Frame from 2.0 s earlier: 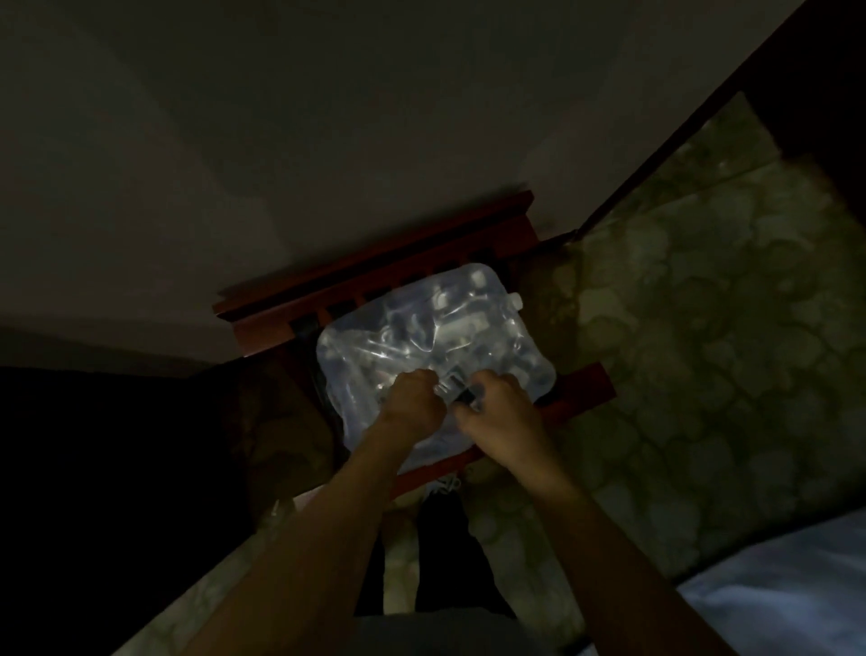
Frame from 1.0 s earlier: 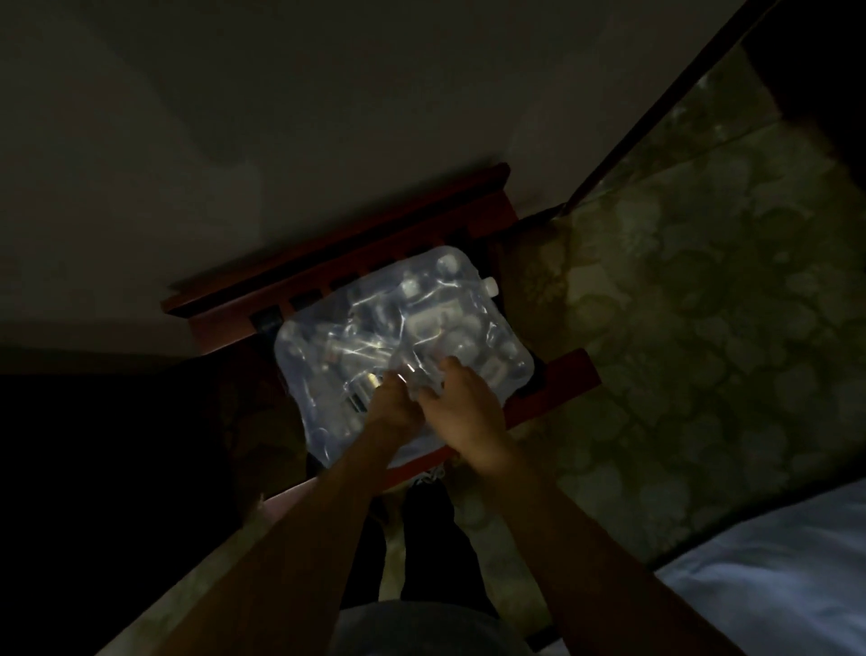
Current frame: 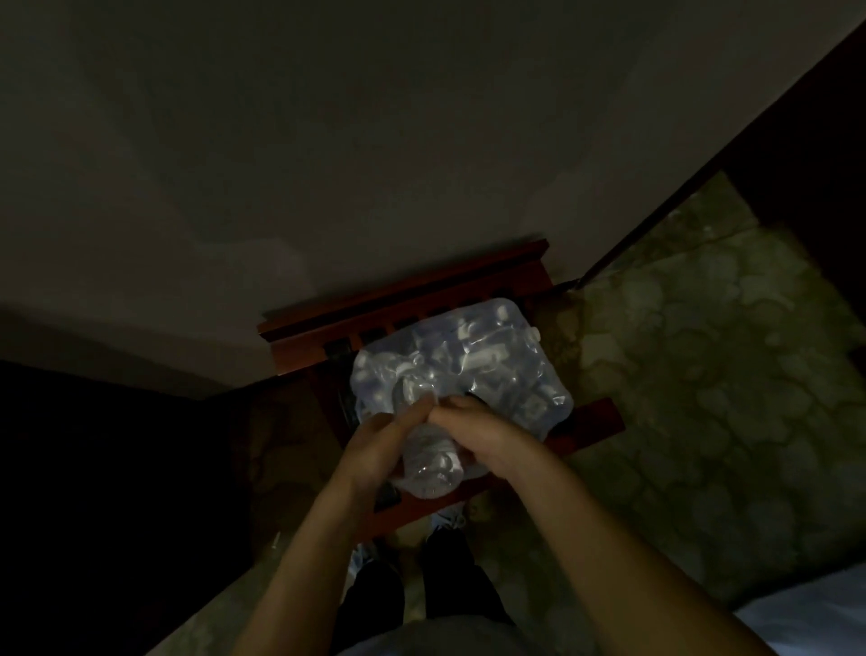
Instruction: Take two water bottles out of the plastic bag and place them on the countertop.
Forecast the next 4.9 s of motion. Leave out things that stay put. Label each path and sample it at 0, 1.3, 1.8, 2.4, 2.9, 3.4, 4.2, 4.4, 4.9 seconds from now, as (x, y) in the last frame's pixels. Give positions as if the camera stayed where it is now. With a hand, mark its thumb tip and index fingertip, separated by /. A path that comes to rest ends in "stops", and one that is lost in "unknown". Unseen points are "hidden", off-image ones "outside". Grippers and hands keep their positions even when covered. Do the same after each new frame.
clear water bottle with white cap: (448, 406) (422, 442) (431, 419) (321, 355) outside hidden hidden hidden hidden
clear water bottle with white cap: hidden hidden hidden (380, 310) outside hidden hidden hidden hidden
left hand: (437, 394)/(444, 423) (433, 431)/(432, 433) (443, 398)/(434, 407) (333, 336)/(334, 333) unknown
right hand: (415, 403)/(419, 409) (444, 408)/(449, 401) (443, 387)/(467, 393) (391, 293)/(407, 308) outside unknown

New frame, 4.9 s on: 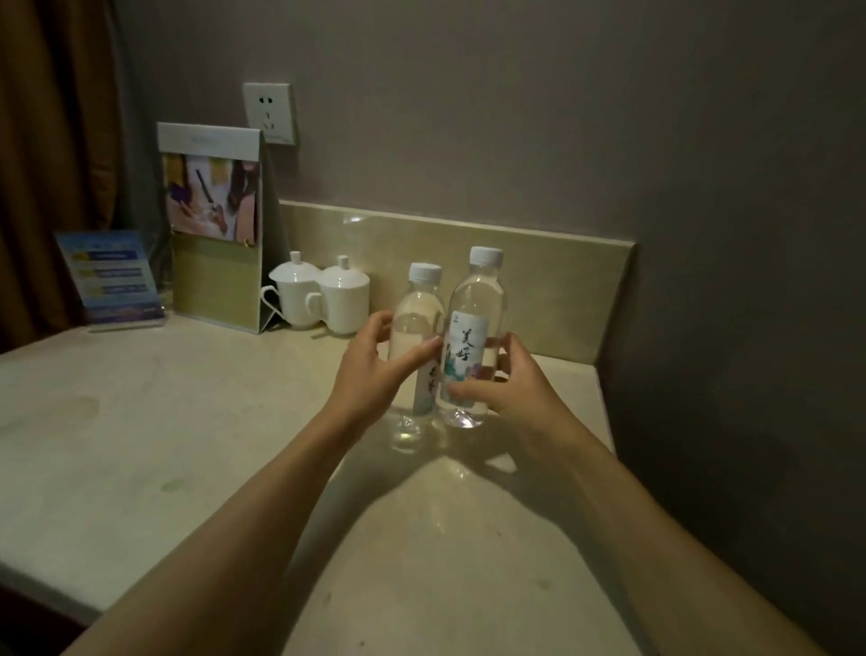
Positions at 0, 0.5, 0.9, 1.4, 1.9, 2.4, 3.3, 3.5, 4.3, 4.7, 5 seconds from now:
clear water bottle with white cap: (415, 352) (385, 329) (389, 329) (386, 324) (386, 318) (384, 305) (385, 289) stops
clear water bottle with white cap: (474, 338) (437, 341) (433, 341) (432, 333) (430, 326) (427, 312) (425, 298) (424, 295) stops
left hand: (438, 340)/(414, 319) (390, 325)/(394, 297) (391, 361)/(386, 331) (385, 354)/(377, 325) (385, 345)/(370, 336) (383, 327)/(368, 323) (382, 311)/(372, 308) (385, 310)/(373, 307) (384, 321)/(372, 320) stops
right hand: (444, 390)/(469, 343) (413, 368)/(437, 341) (395, 385)/(440, 366) (406, 378)/(440, 372) (404, 367)/(436, 359) (402, 349)/(431, 343) (405, 332)/(433, 326) stops

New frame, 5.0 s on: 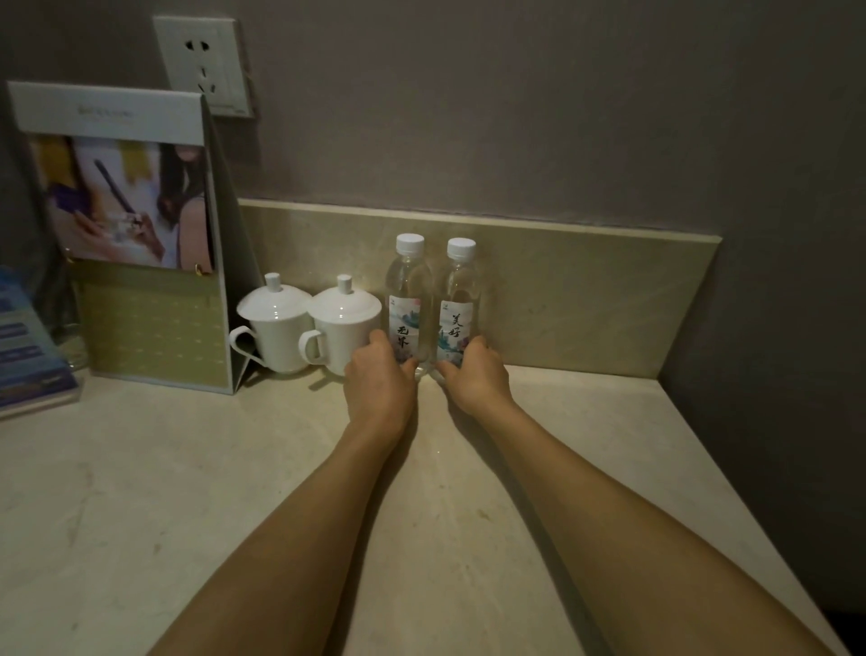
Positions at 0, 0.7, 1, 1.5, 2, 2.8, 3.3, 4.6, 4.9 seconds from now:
left hand: (413, 352)/(393, 348) (418, 352)/(393, 347) (435, 336)/(430, 353) outside/(848, 402) outside outside outside outside outside
right hand: (439, 359)/(465, 350) (439, 359)/(466, 350) (483, 355)/(501, 348) outside outside outside outside outside outside

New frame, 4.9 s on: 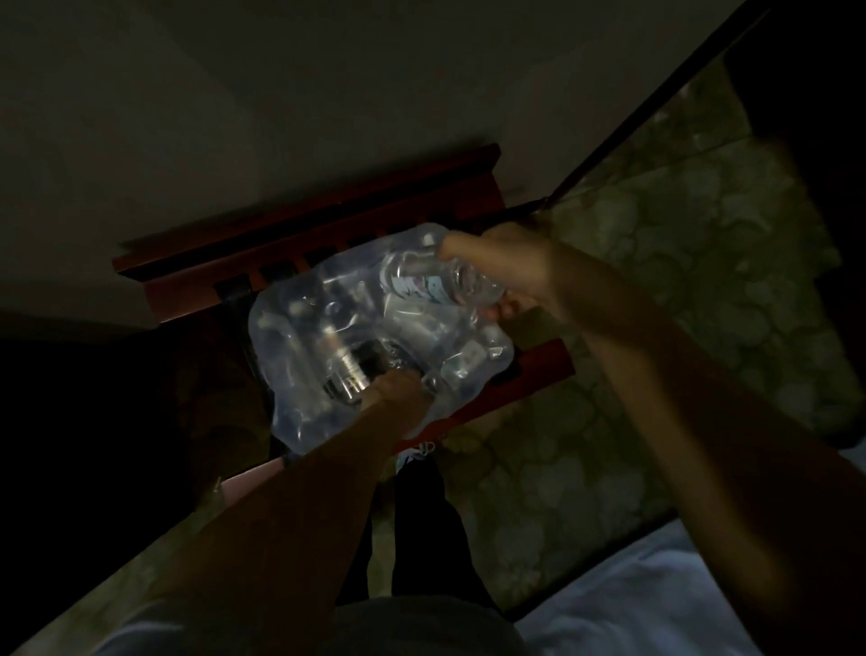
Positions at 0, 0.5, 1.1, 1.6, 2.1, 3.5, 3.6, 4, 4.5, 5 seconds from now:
clear water bottle with white cap: (440, 280) (439, 311) (410, 326) (276, 240) hidden hidden hidden hidden hidden hidden
clear water bottle with white cap: hidden hidden (358, 340) (212, 291) outside hidden hidden hidden hidden hidden
left hand: (419, 392)/(405, 382) (447, 389)/(424, 382) (389, 362)/(345, 314) (194, 290)/(212, 320) outside unknown
right hand: (432, 252)/(451, 286) (426, 283)/(433, 294) (388, 307)/(408, 333) (237, 224)/(310, 239) unknown

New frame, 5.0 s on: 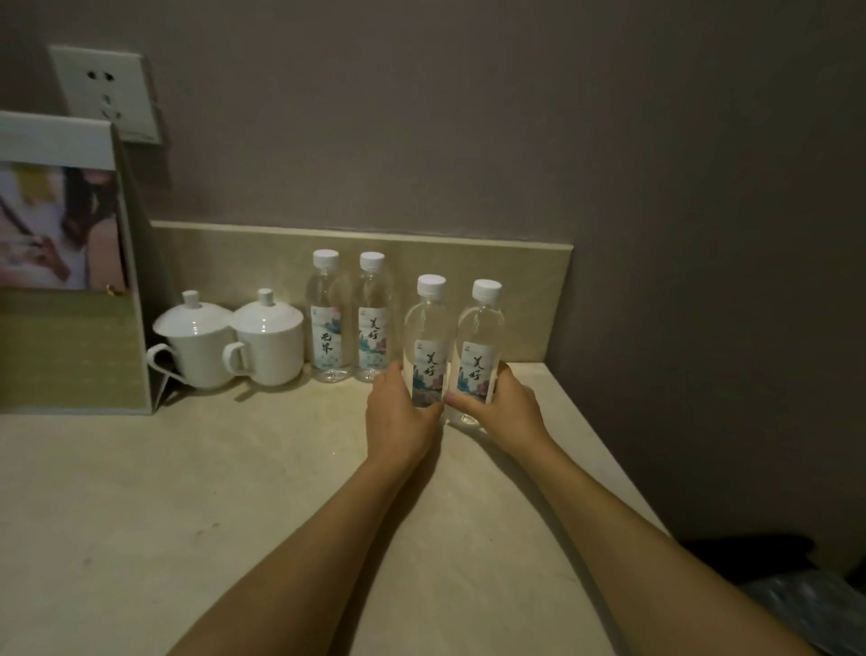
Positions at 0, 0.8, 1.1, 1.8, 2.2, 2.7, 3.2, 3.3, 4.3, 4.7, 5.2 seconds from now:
clear water bottle with white cap: (476, 356) (466, 334) (461, 327) (455, 322) (454, 318) (454, 317) (453, 317) (454, 317) (455, 318) (455, 318) hidden
clear water bottle with white cap: (429, 352) (423, 332) (418, 324) (413, 319) (413, 316) (413, 316) (413, 316) (413, 316) (417, 320) (417, 320) hidden
left hand: (446, 398)/(417, 368) (433, 375)/(402, 366) (430, 372)/(399, 365) (427, 362)/(399, 362) (424, 360)/(397, 357) (423, 359)/(396, 348) (424, 361)/(398, 348) (425, 361)/(401, 348) (510, 340)/(513, 358) (830, 439)/(816, 457) outside
right hand: (443, 396)/(475, 377) (441, 372)/(473, 360) (442, 366)/(468, 352) (436, 359)/(464, 349) (435, 355)/(463, 343) (437, 355)/(461, 341) (435, 352)/(460, 343) (437, 352)/(460, 343) (559, 361)/(555, 356) (845, 491)/(845, 492) outside

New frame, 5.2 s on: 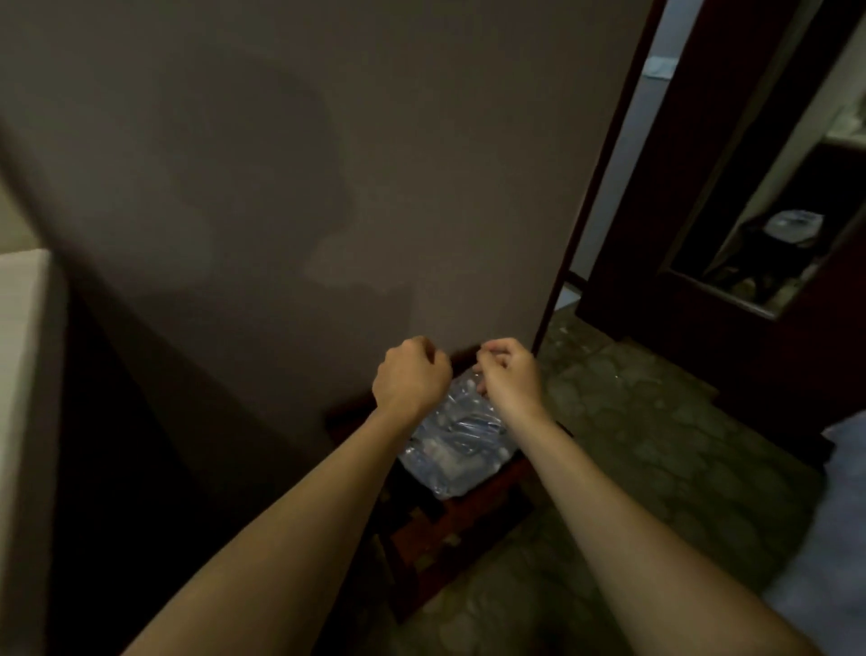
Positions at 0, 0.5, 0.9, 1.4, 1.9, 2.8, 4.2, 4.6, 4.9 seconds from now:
clear water bottle with white cap: hidden hidden hidden (444, 416) (444, 416) (444, 422) (431, 409) (441, 409) (451, 394)
left hand: (440, 347)/(436, 359) (429, 367)/(428, 379) (427, 394)/(429, 401) (455, 420)/(459, 428) (471, 443)/(465, 450) (475, 438)/(460, 435) (441, 405)/(436, 417) (449, 400)/(443, 423) (459, 379)/(456, 406)
right hand: (482, 351)/(480, 350) (467, 372)/(466, 373) (456, 404)/(454, 404) (471, 418)/(470, 428) (478, 452)/(480, 449) (469, 417)/(468, 416) (449, 454)/(453, 454) (457, 438)/(460, 437) (470, 421)/(474, 422)

